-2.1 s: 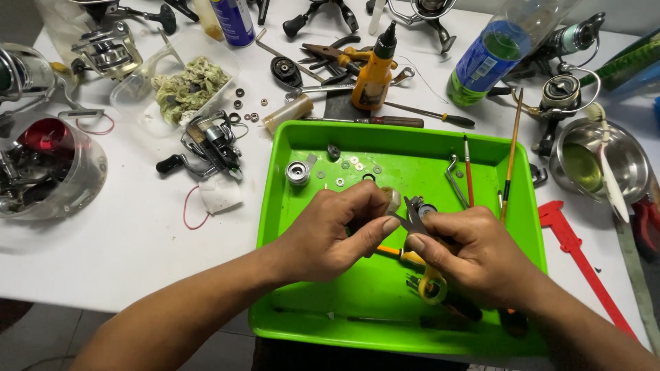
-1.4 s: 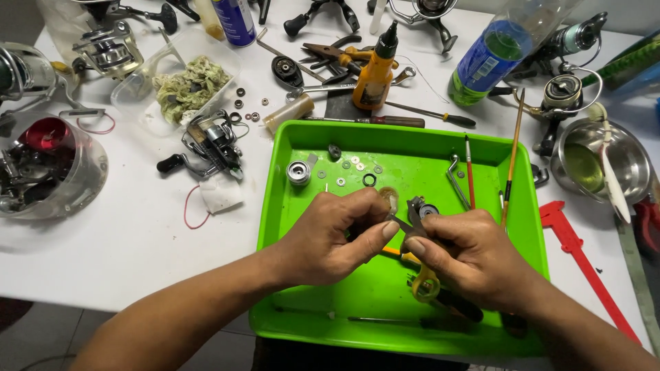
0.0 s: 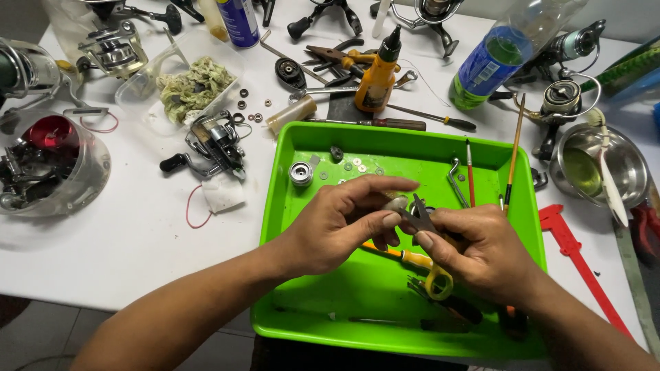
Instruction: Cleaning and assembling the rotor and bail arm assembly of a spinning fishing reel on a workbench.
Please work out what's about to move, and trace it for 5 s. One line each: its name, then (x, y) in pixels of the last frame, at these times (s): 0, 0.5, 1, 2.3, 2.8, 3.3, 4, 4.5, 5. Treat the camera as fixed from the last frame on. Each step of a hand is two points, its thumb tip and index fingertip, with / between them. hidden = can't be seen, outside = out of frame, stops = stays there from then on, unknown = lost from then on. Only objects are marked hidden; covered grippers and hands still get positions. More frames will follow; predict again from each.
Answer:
left hand: (396, 219)/(414, 190) (395, 217)/(407, 201) (394, 221)/(399, 207) (393, 216)/(396, 203) (396, 219)/(400, 200) (396, 218)/(397, 203) (398, 220)/(399, 203) (397, 222)/(399, 203) (397, 222)/(396, 209)
right hand: (421, 238)/(426, 248) (420, 240)/(423, 251) (417, 242)/(442, 260) (411, 235)/(434, 254) (414, 237)/(432, 254) (413, 236)/(431, 253) (414, 237)/(434, 256) stops

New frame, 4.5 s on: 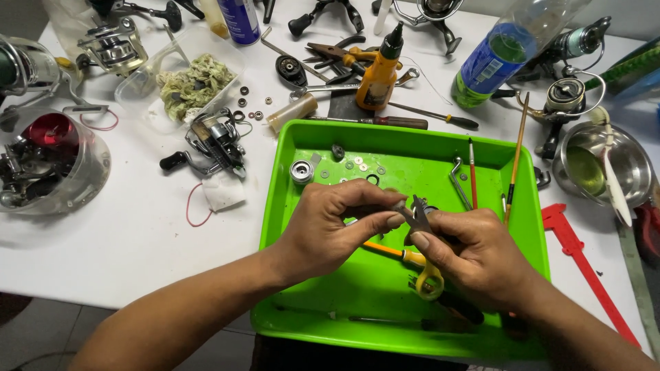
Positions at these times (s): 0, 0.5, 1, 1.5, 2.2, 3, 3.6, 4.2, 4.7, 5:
left hand: (398, 221)/(400, 202) (398, 222)/(397, 208) (397, 221)/(397, 205) (396, 217)/(401, 199) (388, 202)/(404, 191) (392, 220)/(405, 193) (392, 218)/(405, 182) (390, 220)/(397, 192) (384, 211)/(399, 180) (388, 208)/(398, 182)
right hand: (415, 238)/(432, 256) (414, 238)/(437, 256) (415, 238)/(433, 254) (418, 238)/(438, 255) (417, 239)/(432, 256) (414, 241)/(451, 258) (413, 243)/(451, 260) (414, 243)/(455, 260) (414, 241)/(451, 259) (414, 239)/(449, 257)

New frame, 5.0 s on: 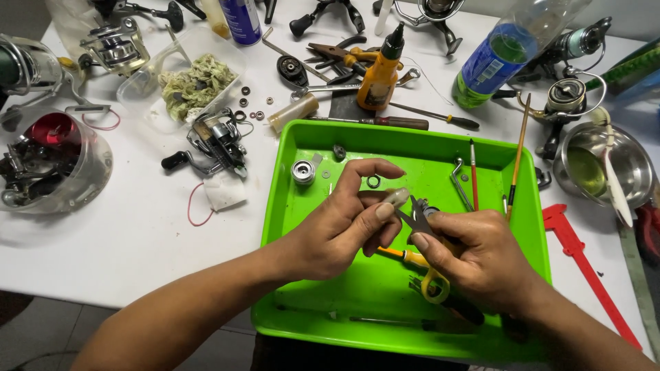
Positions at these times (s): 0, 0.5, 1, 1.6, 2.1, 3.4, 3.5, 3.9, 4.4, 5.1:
left hand: (390, 208)/(400, 182) (395, 217)/(401, 176) (397, 220)/(407, 187) (397, 223)/(400, 196) (396, 221)/(396, 198) (396, 223)/(403, 197) (396, 223)/(401, 200) (394, 224)/(405, 197) (388, 216)/(405, 191) (393, 220)/(409, 182)
right hand: (415, 239)/(451, 257) (412, 239)/(451, 256) (411, 240)/(446, 257) (412, 240)/(447, 257) (413, 239)/(430, 252) (413, 241)/(445, 259) stops

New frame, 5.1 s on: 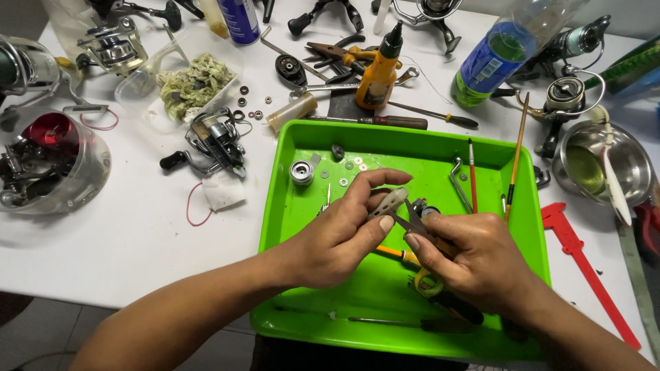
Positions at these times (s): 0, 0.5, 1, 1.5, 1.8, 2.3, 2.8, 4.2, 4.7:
yellow-handled scissors: (417, 228) (417, 229) (417, 227) (417, 226) (416, 228) (417, 228) (419, 224) (432, 216) (425, 223)
left hand: (392, 219)/(408, 181) (394, 219)/(408, 192) (395, 221)/(408, 195) (394, 220)/(405, 191) (394, 221)/(405, 184) (393, 224)/(403, 185) (391, 216)/(401, 187) (389, 204)/(402, 168) (384, 198)/(396, 174)
right hand: (410, 240)/(445, 256) (409, 241)/(440, 256) (413, 240)/(441, 255) (411, 240)/(443, 256) (411, 241)/(442, 257) (410, 242)/(442, 257) (412, 238)/(441, 255) (425, 228)/(458, 253) (419, 238)/(444, 256)

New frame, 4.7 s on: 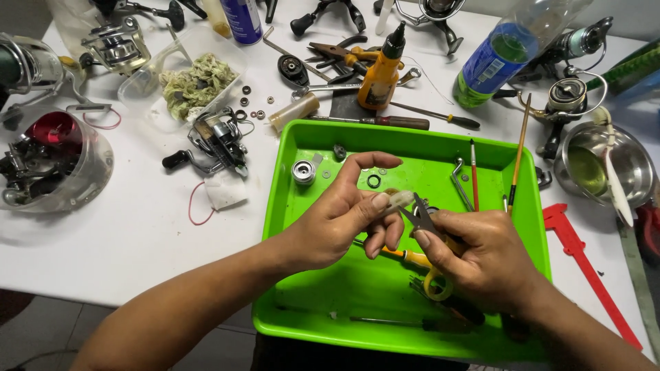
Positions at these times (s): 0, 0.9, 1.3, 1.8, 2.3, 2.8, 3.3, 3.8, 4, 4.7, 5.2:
small translucent white plastic part with holes: (396, 202) (394, 196) (395, 202) (395, 200) (398, 203) (392, 190) (394, 188) (394, 196) (393, 200) stops
left hand: (385, 199)/(397, 175) (388, 195)/(393, 202) (390, 199)/(389, 209) (391, 198)/(391, 202) (387, 215)/(410, 189) (384, 202)/(406, 173) (384, 195)/(406, 157) (388, 203)/(408, 181) (388, 208)/(410, 190) (393, 220)/(407, 189) (394, 217)/(405, 186)
right hand: (420, 238)/(445, 257) (421, 228)/(450, 250) (417, 238)/(445, 257) (415, 239)/(445, 256) (414, 239)/(444, 256) (409, 243)/(427, 246) (414, 238)/(436, 250) (413, 246)/(433, 250) (412, 249)/(434, 253) (409, 248)/(436, 255) (407, 246)/(430, 253)

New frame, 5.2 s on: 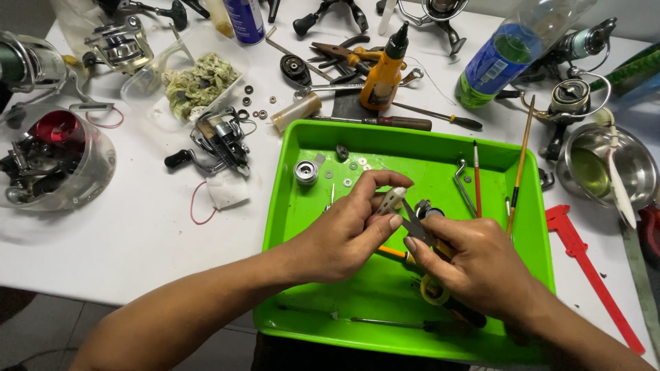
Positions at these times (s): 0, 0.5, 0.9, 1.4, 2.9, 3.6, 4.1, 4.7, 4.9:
right hand: (409, 246)/(433, 254) (410, 248)/(438, 255) (408, 245)/(433, 253) (408, 247)/(434, 254) (409, 245)/(436, 260) (408, 245)/(430, 262) (407, 249)/(423, 266) (409, 249)/(415, 261) (410, 251)/(403, 261)

